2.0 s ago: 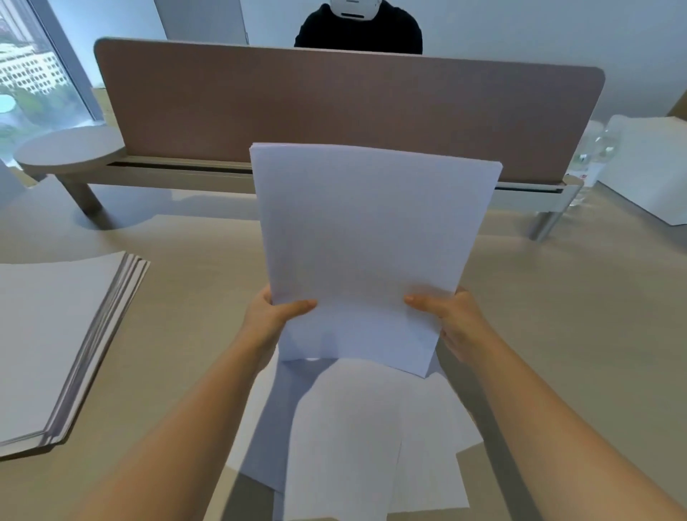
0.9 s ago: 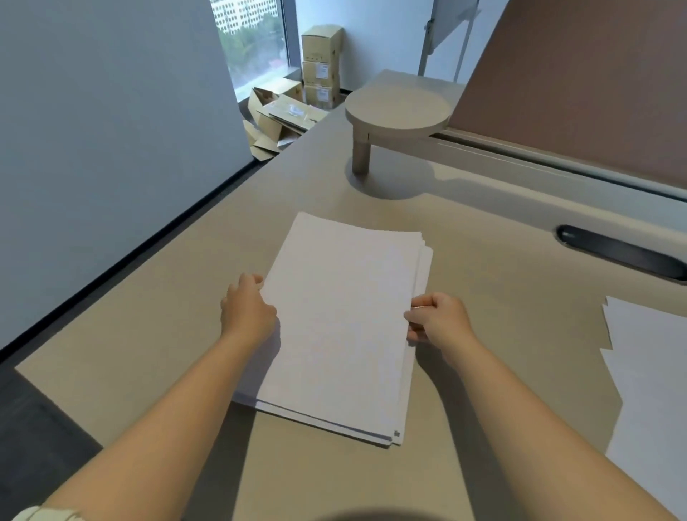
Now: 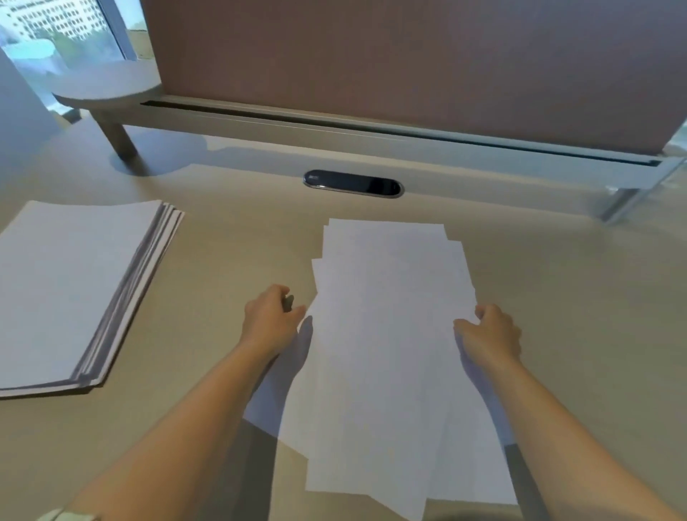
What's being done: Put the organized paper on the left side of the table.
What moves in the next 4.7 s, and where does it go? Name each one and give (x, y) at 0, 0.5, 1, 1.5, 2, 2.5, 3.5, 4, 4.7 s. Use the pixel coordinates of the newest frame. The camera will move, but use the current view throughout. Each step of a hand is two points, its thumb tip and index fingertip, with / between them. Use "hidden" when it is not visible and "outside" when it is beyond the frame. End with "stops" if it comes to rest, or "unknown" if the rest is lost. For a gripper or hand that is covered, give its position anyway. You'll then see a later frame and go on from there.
loose white paper sheets: (386, 349) (388, 330) (388, 353) (386, 340) (407, 177) (410, 228) (403, 219) (176, 252) (102, 290)
left hand: (300, 301)/(285, 289) (342, 275)/(325, 259) (339, 313)/(306, 310) (322, 325)/(330, 324) (324, 207)/(332, 175) (356, 232)/(342, 197) (329, 262)/(331, 233) (66, 251)/(73, 237) (7, 286)/(4, 287)
right hand: (458, 321)/(476, 306) (446, 284)/(454, 273) (446, 332)/(454, 329) (442, 330)/(428, 311) (478, 218)/(480, 199) (469, 243)/(477, 217) (454, 260)/(450, 245) (220, 239)/(226, 246) (137, 264)/(165, 265)

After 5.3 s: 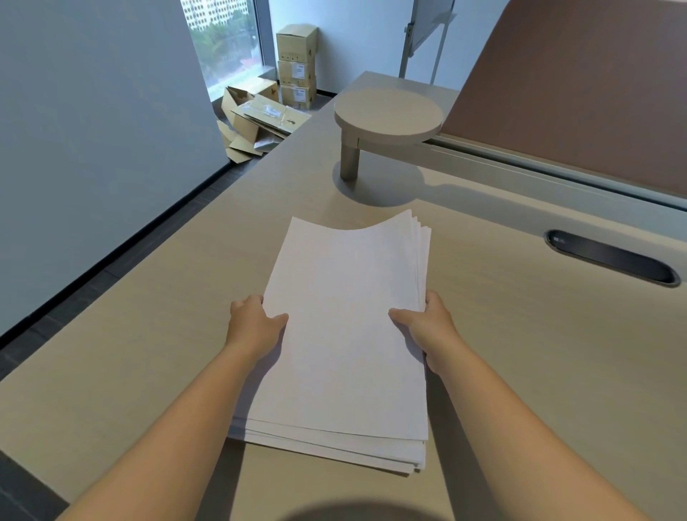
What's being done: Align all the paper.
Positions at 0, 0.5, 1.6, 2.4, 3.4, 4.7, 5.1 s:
thick stack of white paper: (343, 333) (475, 387) outside outside outside outside outside
left hand: (281, 310)/(265, 302) (394, 357)/(391, 337) (606, 441)/(606, 425) outside outside (670, 401)/(656, 357) outside
right hand: (389, 310)/(405, 296) (525, 380)/(533, 361) outside outside outside outside outside

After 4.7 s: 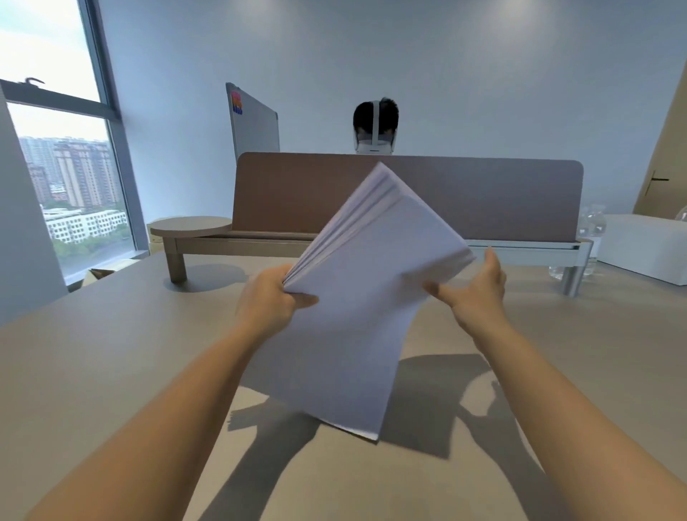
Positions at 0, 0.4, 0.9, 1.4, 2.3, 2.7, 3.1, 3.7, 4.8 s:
thick stack of white paper: (349, 306) (349, 333) (373, 310) (366, 328) (371, 315) (367, 327) (360, 327) (327, 319) (361, 292)
left hand: (316, 291)/(308, 274) (331, 292)/(324, 267) (287, 281)/(284, 269) (292, 295)/(279, 280) (289, 287)/(283, 280) (289, 316)/(283, 301) (277, 301)/(270, 285) (282, 273)/(277, 254) (301, 264)/(301, 253)
right hand: (423, 278)/(486, 245) (425, 303)/(429, 290) (443, 304)/(454, 298) (439, 311)/(442, 298) (445, 295)/(460, 286) (440, 321)/(449, 307) (437, 310)/(443, 294) (383, 289)/(420, 232) (400, 287)/(410, 274)

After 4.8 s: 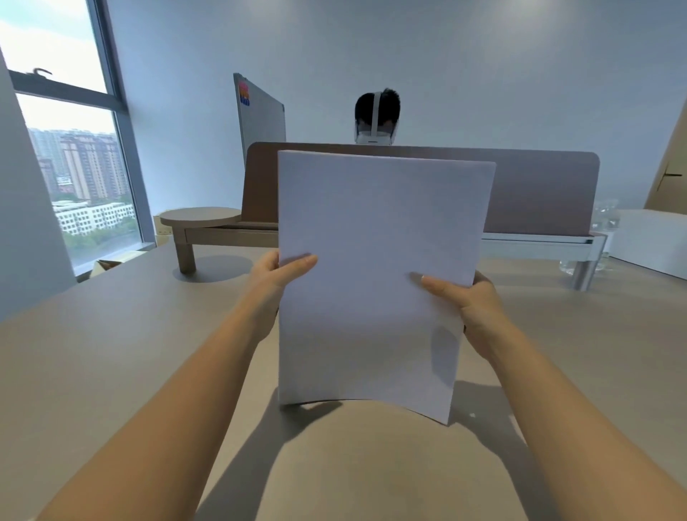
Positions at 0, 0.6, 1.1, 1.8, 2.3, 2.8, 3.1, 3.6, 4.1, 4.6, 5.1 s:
thick stack of white paper: (376, 281) (378, 265) (379, 283) (373, 283) (347, 331) (370, 310) (373, 304) (376, 310) (378, 297) (373, 314) (372, 315)
left hand: (315, 253)/(315, 243) (319, 252)/(311, 239) (328, 275)/(318, 259) (325, 285)/(316, 270) (333, 288)/(325, 276) (282, 268)/(241, 250) (281, 261)/(275, 255) (293, 277)/(289, 266) (289, 269)/(282, 256) (290, 286)/(283, 279) (293, 302)/(285, 288)
right hand: (416, 277)/(426, 263) (423, 259)/(433, 252) (417, 277)/(433, 266) (416, 277)/(439, 263) (414, 288)/(416, 252) (446, 295)/(451, 285) (447, 284)/(456, 277) (447, 301)/(452, 289) (451, 286)/(462, 275) (440, 303)/(454, 291) (446, 307)/(455, 293)

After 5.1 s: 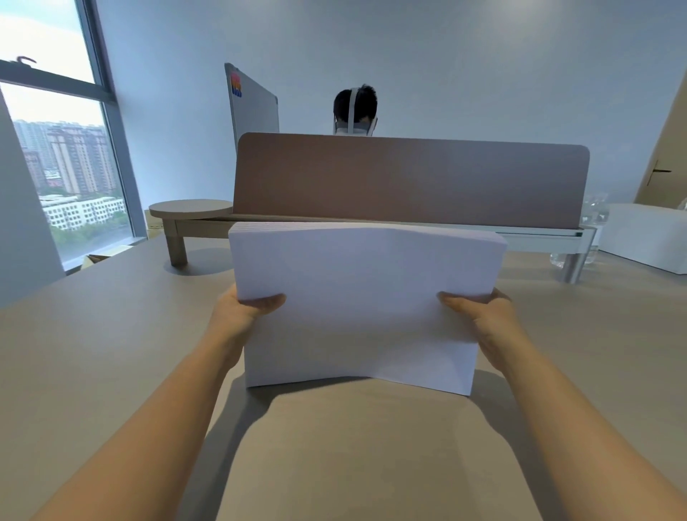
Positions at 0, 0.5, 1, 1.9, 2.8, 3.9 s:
thick stack of white paper: (363, 304) (329, 306) (354, 273) (375, 274) (379, 275) (380, 320)
left hand: (284, 291)/(276, 278) (288, 254)/(281, 235) (281, 249)/(192, 225) (320, 260)/(312, 244) (328, 270)/(331, 259) (345, 303)/(333, 304)
right hand: (436, 296)/(446, 282) (382, 283)/(406, 227) (406, 258)/(410, 254) (417, 272)/(431, 262) (424, 273)/(430, 260) (405, 308)/(417, 315)

